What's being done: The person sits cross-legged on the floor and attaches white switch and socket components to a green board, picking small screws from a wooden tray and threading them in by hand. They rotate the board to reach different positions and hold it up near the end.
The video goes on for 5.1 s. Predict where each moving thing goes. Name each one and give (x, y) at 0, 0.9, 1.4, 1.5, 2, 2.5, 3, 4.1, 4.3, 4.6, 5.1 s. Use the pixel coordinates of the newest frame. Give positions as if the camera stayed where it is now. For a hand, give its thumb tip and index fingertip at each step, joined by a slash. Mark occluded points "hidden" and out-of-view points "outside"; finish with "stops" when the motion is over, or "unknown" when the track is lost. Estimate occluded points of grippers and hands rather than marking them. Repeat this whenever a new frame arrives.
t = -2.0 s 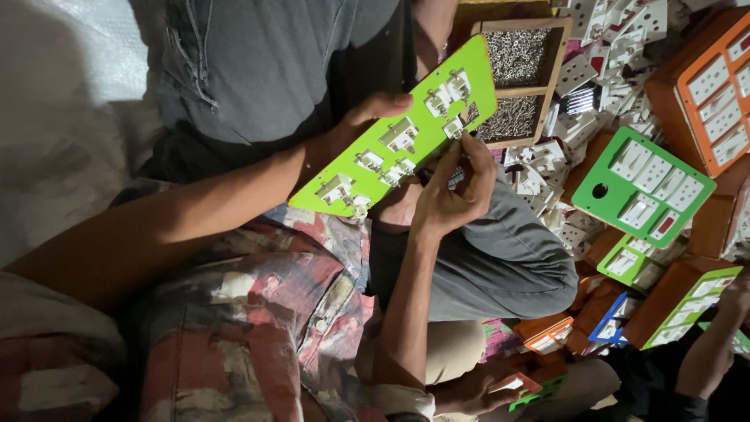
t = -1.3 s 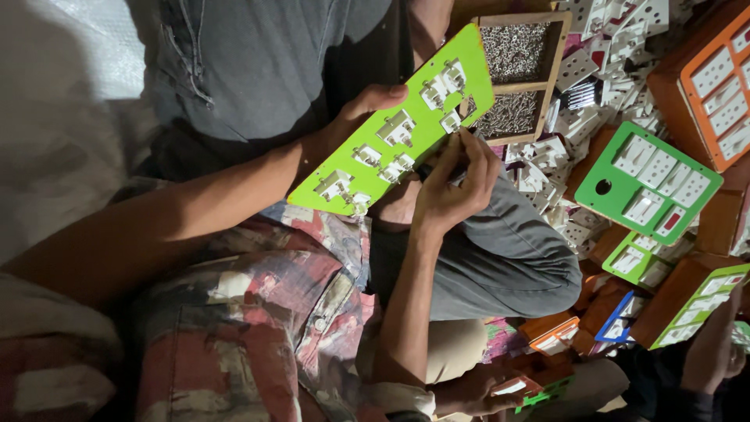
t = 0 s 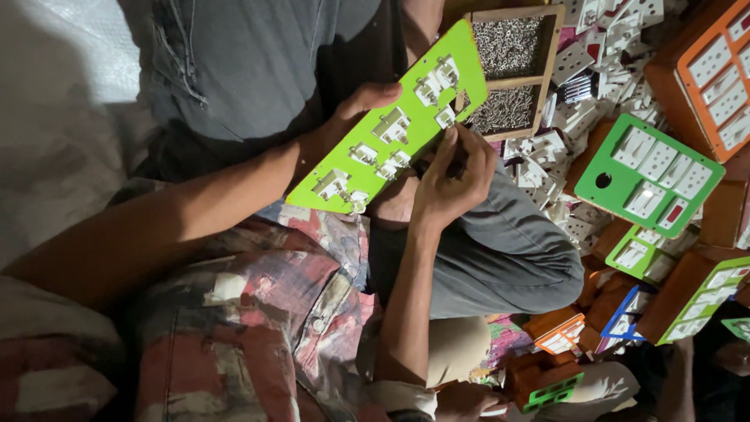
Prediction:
right hand: (454, 132)/(461, 128) (453, 133)/(458, 129) (453, 135)/(458, 129) (453, 136)/(459, 129) (456, 139)/(461, 130) (456, 138)/(463, 135) (463, 145)/(469, 139) (456, 139)/(461, 131) stops

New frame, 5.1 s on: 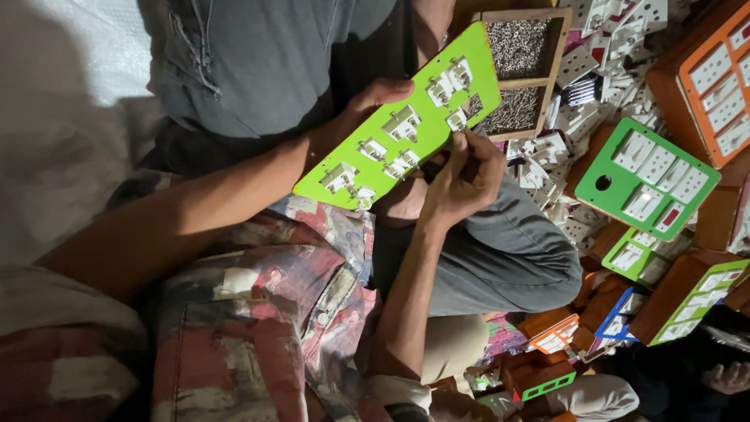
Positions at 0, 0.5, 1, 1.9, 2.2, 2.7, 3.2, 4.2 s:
left hand: (409, 82)/(441, 112) (412, 78)/(444, 107) (413, 76)/(449, 109) (386, 33)/(448, 62) (386, 29)/(450, 59) (393, 64)/(439, 84) (405, 64)/(467, 106) (413, 70)/(469, 117)
right hand: (462, 136)/(465, 137) (464, 135)/(467, 137) (466, 137)/(468, 131) (451, 136)/(471, 113) (451, 138)/(470, 130) (469, 131)/(474, 127) (542, 112)/(546, 103) (510, 56)/(544, 26)

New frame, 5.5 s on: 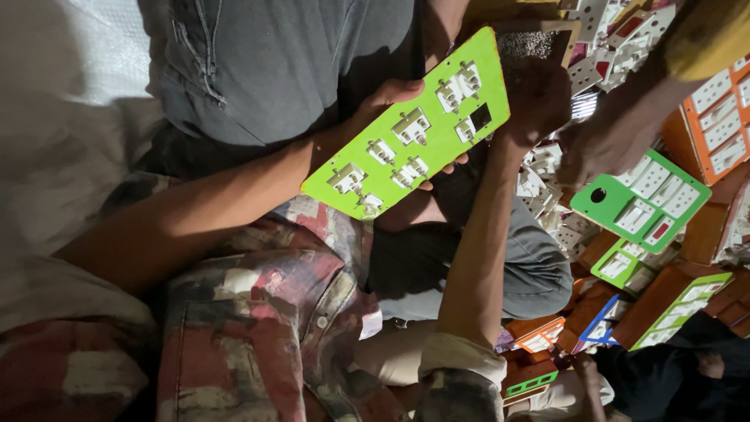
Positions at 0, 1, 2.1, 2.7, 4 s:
left hand: (426, 75)/(482, 126) (411, 80)/(457, 115) (417, 75)/(454, 110) (414, 78)/(449, 108) (415, 77)/(446, 101)
right hand: (525, 66)/(532, 59) (472, 151)/(478, 143) (472, 147)/(478, 146) (470, 144)/(476, 145) (469, 147)/(478, 138)

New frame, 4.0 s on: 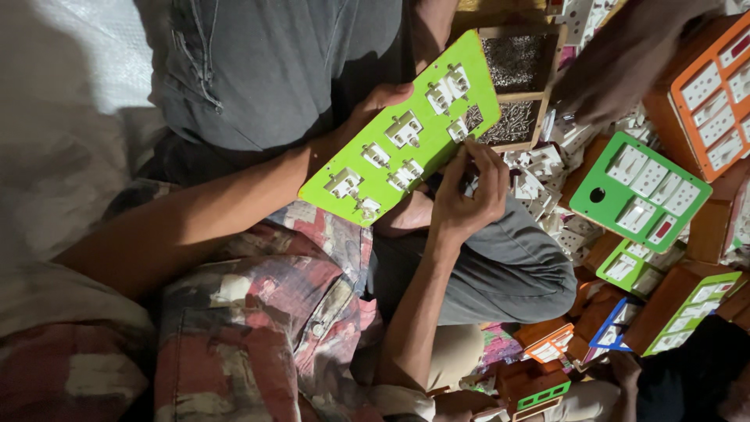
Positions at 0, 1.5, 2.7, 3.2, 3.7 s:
left hand: (410, 86)/(441, 108) (408, 85)/(439, 106) (402, 80)/(444, 102) (400, 74)/(450, 97) (398, 70)/(453, 93)
right hand: (466, 151)/(474, 142) (468, 148)/(475, 140) (452, 151)/(471, 133) stops

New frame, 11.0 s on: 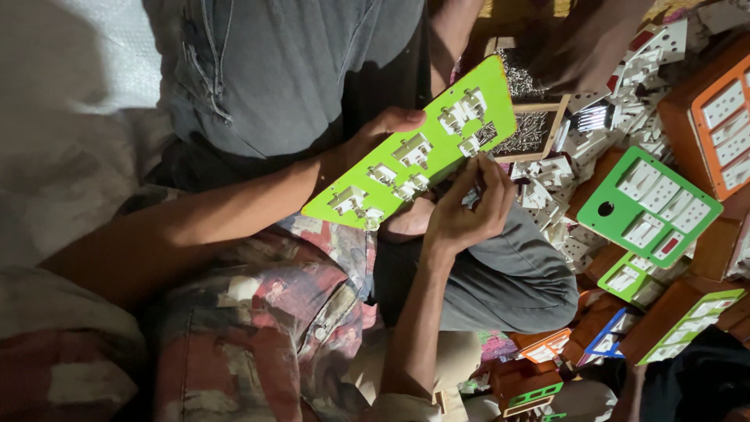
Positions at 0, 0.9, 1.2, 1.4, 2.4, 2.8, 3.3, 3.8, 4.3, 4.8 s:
left hand: (418, 115)/(449, 135) (418, 101)/(453, 127) (421, 99)/(463, 133) (422, 95)/(469, 136) unknown
right hand: (476, 161)/(482, 156) (478, 165)/(482, 159) (533, 145)/(539, 140) (564, 109)/(573, 100) (510, 80)/(519, 74) (559, 104)/(561, 104) (492, 167)/(499, 158) (473, 161)/(481, 152) (473, 160)/(482, 155) (475, 151)/(485, 156)

